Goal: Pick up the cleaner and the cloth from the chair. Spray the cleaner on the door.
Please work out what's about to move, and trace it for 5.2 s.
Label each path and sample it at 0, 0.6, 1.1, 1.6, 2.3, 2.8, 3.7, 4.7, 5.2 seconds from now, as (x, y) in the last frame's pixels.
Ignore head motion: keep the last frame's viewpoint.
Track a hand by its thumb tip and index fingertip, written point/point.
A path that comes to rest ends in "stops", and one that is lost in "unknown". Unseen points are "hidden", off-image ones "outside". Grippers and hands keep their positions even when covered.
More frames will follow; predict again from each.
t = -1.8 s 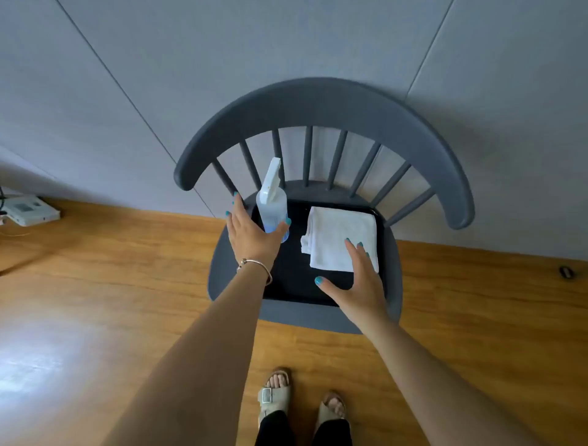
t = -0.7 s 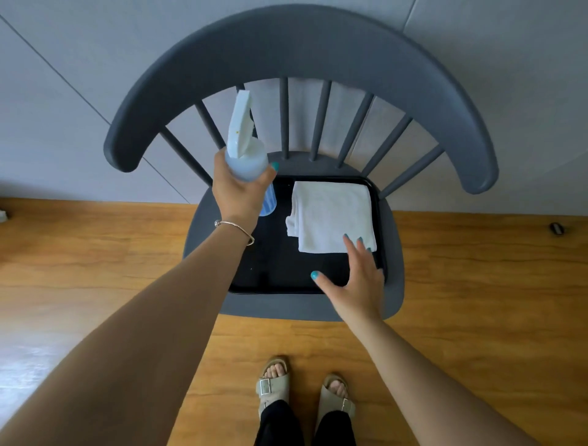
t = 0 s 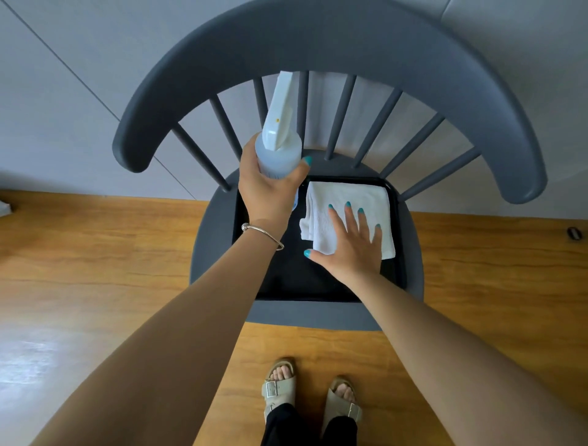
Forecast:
clear spray bottle with blue liquid: (279, 152) (267, 154) (262, 170) (398, 129) hidden hidden hidden hidden hidden
folded white cloth: (349, 219) (350, 219) (358, 207) (444, 87) hidden hidden hidden hidden hidden
left hand: (307, 162)/(269, 137) (295, 165)/(257, 138) (292, 182)/(251, 147) (444, 218)/(444, 76) unknown
right hand: (307, 248)/(333, 203) (299, 227)/(325, 205) (336, 215)/(345, 196) (551, 31)/outside unknown

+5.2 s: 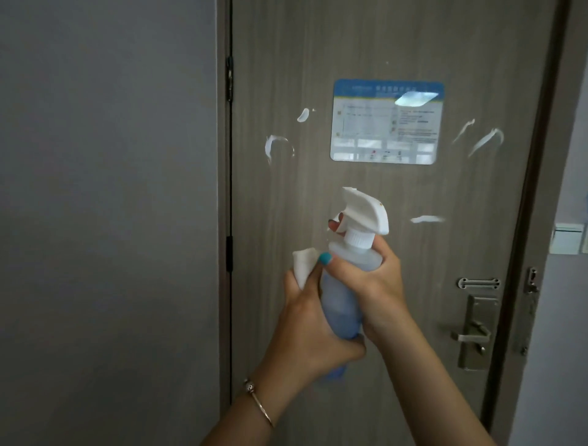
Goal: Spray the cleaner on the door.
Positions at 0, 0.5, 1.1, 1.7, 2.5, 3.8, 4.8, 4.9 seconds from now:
clear spray bottle with blue liquid: (347, 285) (338, 195) (324, 165) (323, 161) (291, 186) (366, 257) (375, 262) (376, 262)
folded white cloth: (305, 269) (267, 224) (268, 210) (256, 217) (243, 225) (303, 247) (315, 261) (317, 261)
left hand: (368, 342)/(343, 268) (289, 214)/(261, 183) (280, 187)/(256, 166) (268, 193)/(247, 172) (256, 206)/(229, 185) (316, 229)/(293, 209) (329, 239)/(298, 219) (330, 240)/(301, 220)
right hand: (323, 259)/(335, 226) (332, 163)/(327, 151) (314, 136)/(314, 132) (313, 130)/(314, 131) (276, 160)/(279, 156) (354, 245)/(353, 229) (363, 243)/(362, 234) (365, 241)/(365, 233)

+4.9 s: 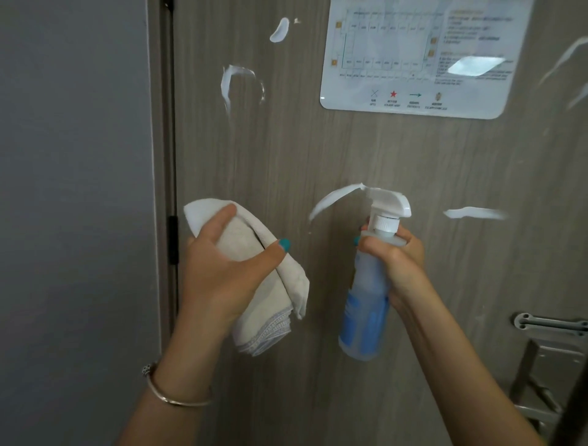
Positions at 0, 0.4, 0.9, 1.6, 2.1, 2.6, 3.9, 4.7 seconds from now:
clear spray bottle with blue liquid: (372, 280) (382, 270) (407, 287) (514, 310) (490, 320) (518, 316) outside outside
folded white cloth: (253, 274) (274, 274) (301, 271) (411, 302) (391, 293) (389, 296) (399, 276) (403, 277)
left hand: (279, 238)/(236, 198) (302, 243)/(259, 202) (334, 247)/(294, 205) (448, 297)/(400, 235) (428, 283)/(381, 226) (425, 285)/(379, 229) (431, 284)/(386, 219) (439, 283)/(398, 219)
right hand: (356, 243)/(360, 229) (366, 235)/(372, 222) (394, 250)/(397, 230) (482, 267)/(503, 249) (462, 277)/(478, 259) (499, 269)/(518, 256) outside outside

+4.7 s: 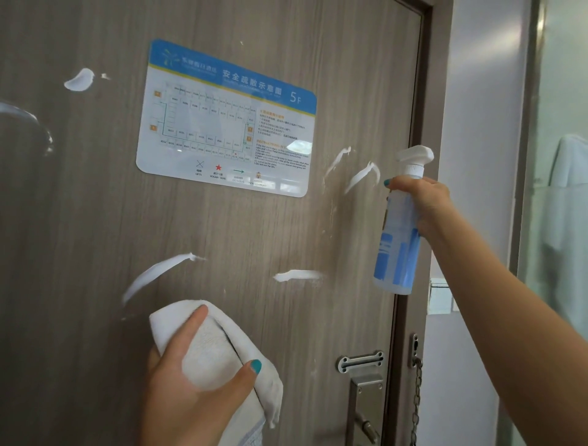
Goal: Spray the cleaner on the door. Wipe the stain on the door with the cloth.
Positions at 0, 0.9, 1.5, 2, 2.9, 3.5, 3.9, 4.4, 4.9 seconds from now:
clear spray bottle with blue liquid: (401, 225) (381, 291) outside outside outside outside hidden outside outside
folded white cloth: (221, 370) (221, 404) outside outside outside outside outside hidden outside
left hand: (257, 366)/(215, 300) (261, 387)/(213, 322) outside outside unknown
right hand: (383, 184)/(394, 185) (352, 249)/(359, 244) outside outside/(142, 364) outside outside outside outside outside

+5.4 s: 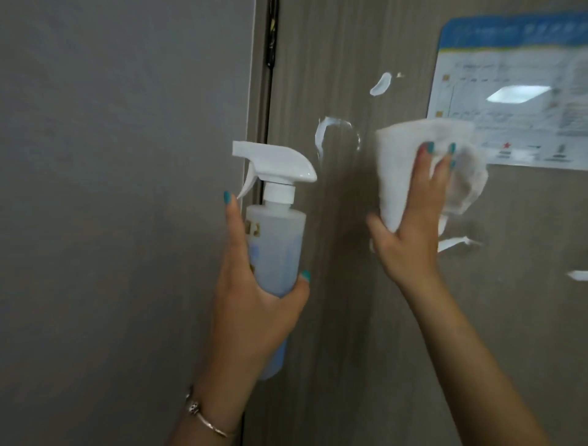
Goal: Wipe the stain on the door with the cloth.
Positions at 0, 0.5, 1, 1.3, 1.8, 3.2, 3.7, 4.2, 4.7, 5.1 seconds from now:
clear spray bottle with blue liquid: (274, 262) (290, 201) (265, 196) (256, 211) (248, 210) (250, 195) (250, 197) (247, 186) (254, 187) (253, 191)
folded white cloth: (424, 175) (387, 160) (382, 159) (371, 200) (352, 86) (350, 70) (330, 140) (329, 104) (334, 47) (332, 154)
left hand: (317, 275)/(227, 192) (322, 205)/(268, 150) (289, 188)/(255, 153) (277, 204)/(240, 169) (273, 204)/(236, 167) (278, 190)/(239, 150) (280, 194)/(242, 158) (273, 185)/(239, 146) (281, 183)/(244, 141) (280, 186)/(242, 142)
right hand: (370, 210)/(426, 144) (332, 185)/(343, 148) (333, 184)/(345, 146) (326, 232)/(333, 193) (299, 111)/(310, 64) (304, 75)/(315, 45) (288, 159)/(289, 133) (276, 120)/(286, 96) (288, 58)/(299, 26) (294, 181)/(288, 153)

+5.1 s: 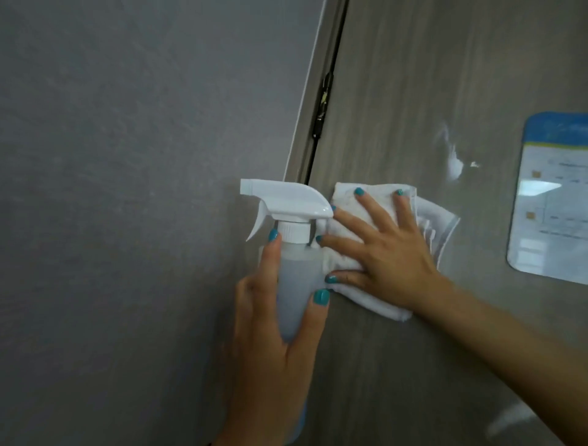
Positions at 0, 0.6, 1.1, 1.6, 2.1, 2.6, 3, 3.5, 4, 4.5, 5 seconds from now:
clear spray bottle with blue liquid: (294, 313) (306, 286) (345, 287) (353, 276) (319, 272) (317, 260) (328, 276) (303, 257) (329, 278) (352, 274) (348, 253)
folded white cloth: (384, 246) (424, 171) (472, 105) (462, 193) (446, 259) (467, 154) (437, 273) (429, 259) (444, 333) (436, 333) (478, 146)
left hand: (334, 305)/(288, 236) (345, 287)/(302, 222) (378, 280)/(334, 212) (388, 270)/(345, 200) (351, 261)/(303, 200) (350, 246)/(291, 181) (363, 259)/(304, 182) (341, 243)/(279, 158) (365, 267)/(303, 186) (387, 269)/(330, 192) (380, 239)/(329, 171)
right hand: (331, 274)/(325, 235) (362, 183)/(378, 149) (422, 98)/(441, 74) (412, 186)/(423, 159) (386, 259)/(402, 224) (422, 134)/(451, 119) (381, 269)/(390, 237) (365, 267)/(387, 224) (375, 300)/(445, 280) (361, 327)/(405, 299) (408, 160)/(440, 107)

